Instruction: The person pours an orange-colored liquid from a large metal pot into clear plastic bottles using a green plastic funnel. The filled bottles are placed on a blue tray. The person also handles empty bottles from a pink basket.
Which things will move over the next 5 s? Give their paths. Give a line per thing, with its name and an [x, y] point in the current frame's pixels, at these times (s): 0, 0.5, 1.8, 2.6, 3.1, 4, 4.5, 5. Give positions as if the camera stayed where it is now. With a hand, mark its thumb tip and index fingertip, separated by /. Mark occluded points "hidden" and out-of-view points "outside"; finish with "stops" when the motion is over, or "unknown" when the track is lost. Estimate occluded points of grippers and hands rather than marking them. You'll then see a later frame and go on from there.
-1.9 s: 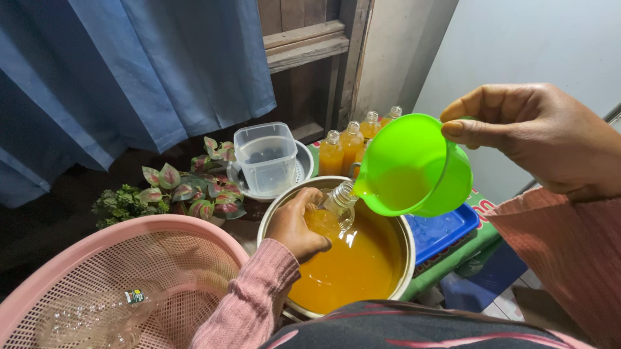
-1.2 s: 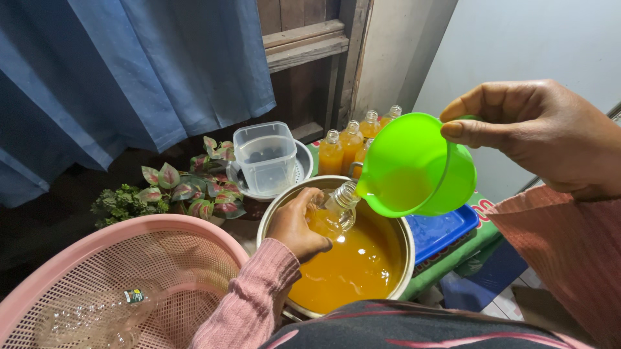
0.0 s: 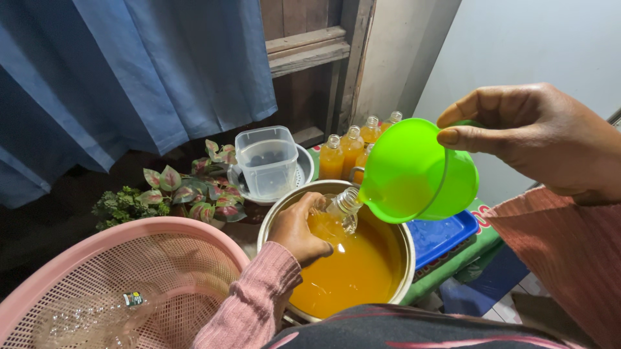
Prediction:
green plastic pouring cup: [420, 172] [420, 172] [420, 175] [421, 176] [420, 178] [413, 182] [407, 186] [392, 175]
clear plastic bottle with orange liquid: [330, 223] [330, 223] [332, 225] [333, 226] [334, 227] [335, 229] [335, 231] [300, 215]
left hand: [331, 245]/[321, 199] [330, 245]/[321, 201] [331, 247]/[323, 206] [330, 249]/[324, 205] [329, 252]/[323, 208] [332, 254]/[323, 208] [333, 259]/[323, 211] [309, 235]/[292, 198]
right hand: [450, 136]/[443, 134] [447, 134]/[438, 134] [438, 141]/[429, 137] [430, 144]/[430, 140] [420, 149]/[424, 138] [406, 162]/[409, 142] [398, 170]/[398, 144] [427, 151]/[420, 147]

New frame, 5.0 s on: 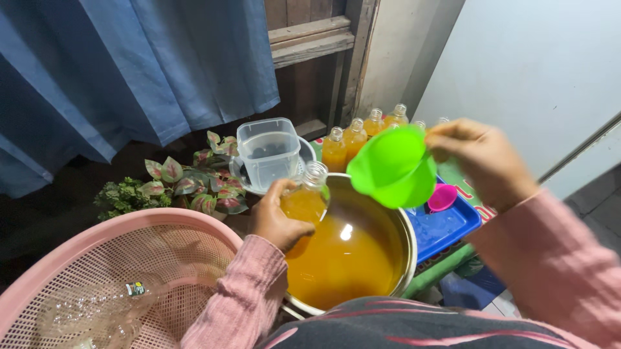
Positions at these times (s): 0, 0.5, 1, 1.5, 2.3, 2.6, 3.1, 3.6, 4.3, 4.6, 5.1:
green plastic pouring cup: [395, 167] [362, 243] [352, 265] [376, 200] [398, 154] [399, 153] [401, 153] [403, 155] stops
clear plastic bottle with orange liquid: [303, 207] [295, 206] [297, 208] [297, 207] [309, 207] [313, 208] [315, 208] [316, 209] [318, 210] stops
left hand: [312, 226]/[294, 190] [307, 226]/[285, 191] [308, 226]/[288, 192] [310, 225]/[289, 189] [316, 224]/[302, 186] [316, 225]/[304, 187] [320, 227]/[307, 188] [319, 229]/[307, 191] [321, 231]/[309, 192] stops
right hand: [431, 142]/[424, 138] [367, 251]/[365, 238] [361, 257]/[361, 247] [423, 176]/[417, 173] [454, 110]/[441, 111] [447, 107]/[437, 111] [437, 111]/[427, 117] [434, 115]/[425, 118] stops

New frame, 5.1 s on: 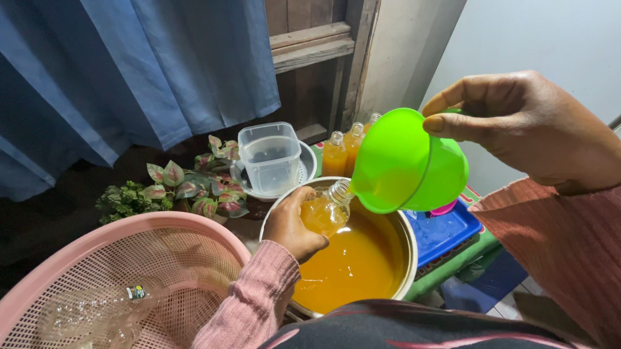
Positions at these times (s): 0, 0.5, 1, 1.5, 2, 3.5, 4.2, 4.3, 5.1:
green plastic pouring cup: [409, 162] [411, 162] [412, 163] [412, 164] [414, 166] [374, 219] [358, 262] [350, 251] [353, 244]
left hand: [324, 237]/[313, 195] [326, 237]/[315, 197] [327, 239]/[315, 197] [327, 239]/[315, 198] [327, 239]/[316, 199] [322, 235]/[302, 195] stops
right hand: [433, 120]/[426, 123] [434, 123]/[427, 123] [429, 126]/[428, 125] [428, 128]/[423, 126] [424, 130]/[422, 127] [387, 203]/[384, 196] [366, 252]/[364, 245] [371, 239]/[369, 235] [379, 232]/[374, 228]

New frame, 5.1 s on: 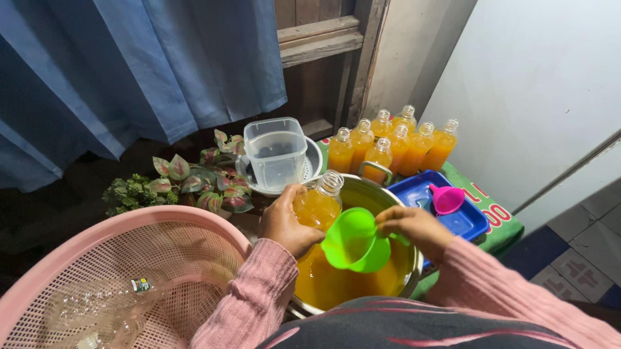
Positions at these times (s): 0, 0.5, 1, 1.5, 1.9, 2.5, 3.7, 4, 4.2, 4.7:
green plastic pouring cup: [356, 240] [414, 173] [416, 162] [416, 163] [418, 164] [420, 164] [417, 165] [415, 166] [411, 167] [399, 173]
clear plastic bottle with orange liquid: [316, 208] [318, 210] [332, 214] [335, 215] [337, 216] stops
left hand: [322, 230]/[304, 191] [322, 232]/[306, 193] [334, 240]/[322, 201] [336, 240]/[326, 201] [339, 241]/[327, 202] [339, 242]/[327, 200] [341, 245]/[327, 203] stops
right hand: [382, 228]/[377, 224] [466, 133]/[454, 133] [461, 115]/[448, 114] [445, 118]/[434, 118] [442, 120]/[431, 120] [439, 121]/[430, 121] [428, 127]/[422, 123] [423, 128]/[419, 121] [418, 130]/[414, 120] [404, 149]/[400, 134]

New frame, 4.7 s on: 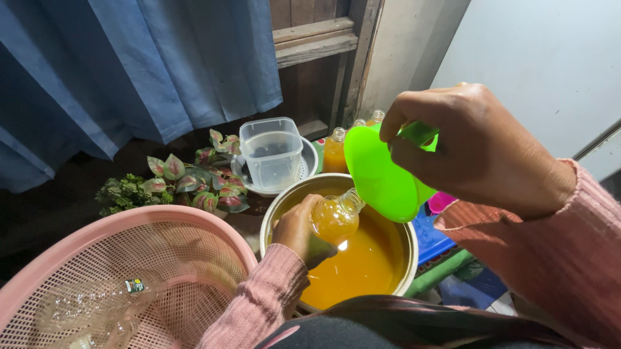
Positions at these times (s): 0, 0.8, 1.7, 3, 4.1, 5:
green plastic pouring cup: [391, 173] [395, 149] [431, 150] [434, 197] [457, 208] [457, 208]
clear plastic bottle with orange liquid: [335, 219] [317, 214] [312, 211] [428, 148] [537, 103] outside
left hand: [337, 249]/[324, 204] [328, 240]/[316, 200] [327, 237]/[314, 199] [359, 223]/[342, 182] [390, 205]/[367, 167] [418, 188]/[393, 143]
right hand: [396, 149]/[392, 134] [436, 111]/[423, 108] [478, 154]/[472, 156] [435, 225]/[439, 228] [438, 272]/[439, 265] [425, 154]/[408, 129]

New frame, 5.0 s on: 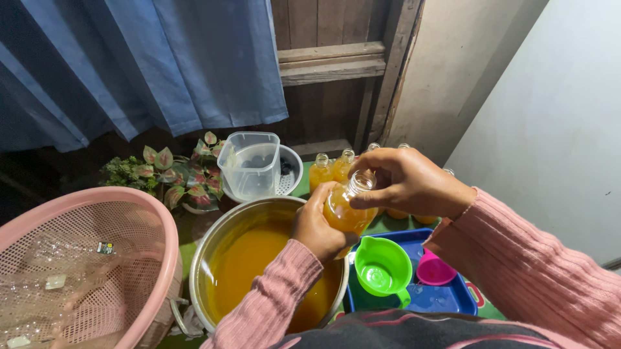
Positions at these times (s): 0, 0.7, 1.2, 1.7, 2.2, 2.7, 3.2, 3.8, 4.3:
clear plastic bottle with orange liquid: [349, 207] [419, 146] [383, 203] [372, 211] [382, 203] stops
left hand: [360, 237]/[346, 186] [402, 171]/[387, 119] [371, 190]/[352, 142] [354, 204]/[339, 159] [356, 203]/[338, 160] [390, 215]/[366, 149] [394, 213]/[363, 151] [383, 215]/[352, 155] [369, 235]/[330, 177]
right hand: [356, 206]/[352, 177] [395, 138]/[400, 128] [373, 184]/[380, 173] [371, 205]/[386, 196] [361, 207]/[370, 178] [392, 203]/[420, 126] [397, 202]/[425, 131] [367, 204]/[390, 142] [353, 229]/[371, 166]

